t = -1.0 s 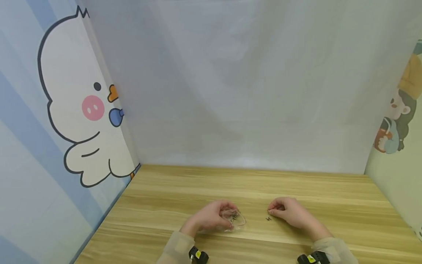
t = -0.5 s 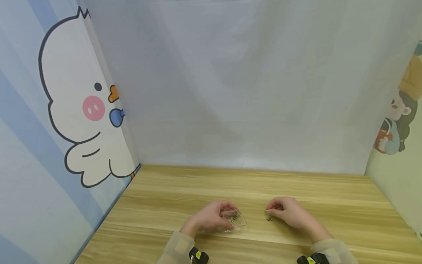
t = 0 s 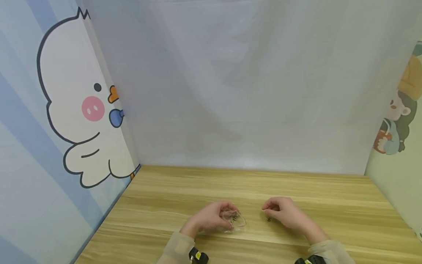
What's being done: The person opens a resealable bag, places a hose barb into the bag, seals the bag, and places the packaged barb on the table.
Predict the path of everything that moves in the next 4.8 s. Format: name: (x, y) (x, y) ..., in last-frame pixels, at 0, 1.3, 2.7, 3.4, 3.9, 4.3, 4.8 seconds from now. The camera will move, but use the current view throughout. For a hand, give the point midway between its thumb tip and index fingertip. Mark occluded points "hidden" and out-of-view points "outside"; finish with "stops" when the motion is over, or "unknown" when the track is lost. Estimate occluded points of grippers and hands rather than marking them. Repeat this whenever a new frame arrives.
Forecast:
small metal hose barb: (262, 211) (256, 213) (239, 217) hidden hidden hidden hidden
right hand: (257, 207) (251, 209) (236, 213) (237, 214) (242, 210) (251, 205) (260, 207)

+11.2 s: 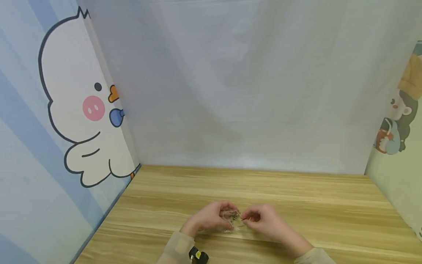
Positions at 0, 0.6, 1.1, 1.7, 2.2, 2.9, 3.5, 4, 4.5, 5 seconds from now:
right hand: (238, 216) (238, 216) (238, 215) (246, 208) (254, 208) (260, 214) stops

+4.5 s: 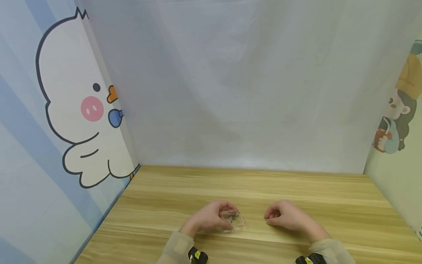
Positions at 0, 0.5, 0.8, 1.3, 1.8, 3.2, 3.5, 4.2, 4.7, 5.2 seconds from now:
small metal hose barb: (266, 219) (266, 219) (266, 219) (266, 219) (266, 219) (256, 216) (252, 217) (242, 218) (240, 217) (239, 216)
right hand: (260, 216) (260, 216) (261, 216) (260, 217) (260, 216) (252, 212) (248, 213) (239, 214) stops

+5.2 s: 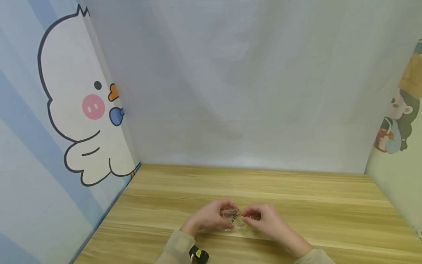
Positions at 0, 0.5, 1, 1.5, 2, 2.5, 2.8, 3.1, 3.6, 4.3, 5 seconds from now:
clear resealable plastic bag: (234, 219) (234, 219) (232, 219) (234, 220) (232, 224) (239, 228) (242, 228) (242, 225) (247, 218) stops
left hand: (232, 214) (232, 213) (234, 213) (235, 211) (234, 206) (230, 201) (229, 199) (229, 197) (230, 194) (231, 192) (234, 193)
right hand: (238, 212) (236, 217) (233, 221) (238, 217) (241, 216) (247, 207) (249, 201) (251, 202) (254, 195) (255, 194) (252, 196)

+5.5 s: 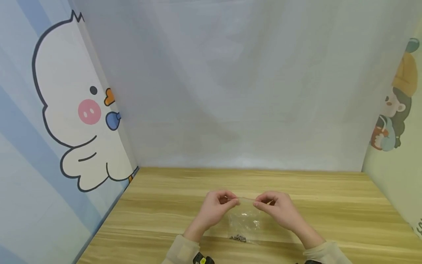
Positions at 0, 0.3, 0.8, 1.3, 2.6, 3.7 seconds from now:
right hand: (249, 199) (249, 199) (249, 199) (247, 200) (247, 199) (252, 189)

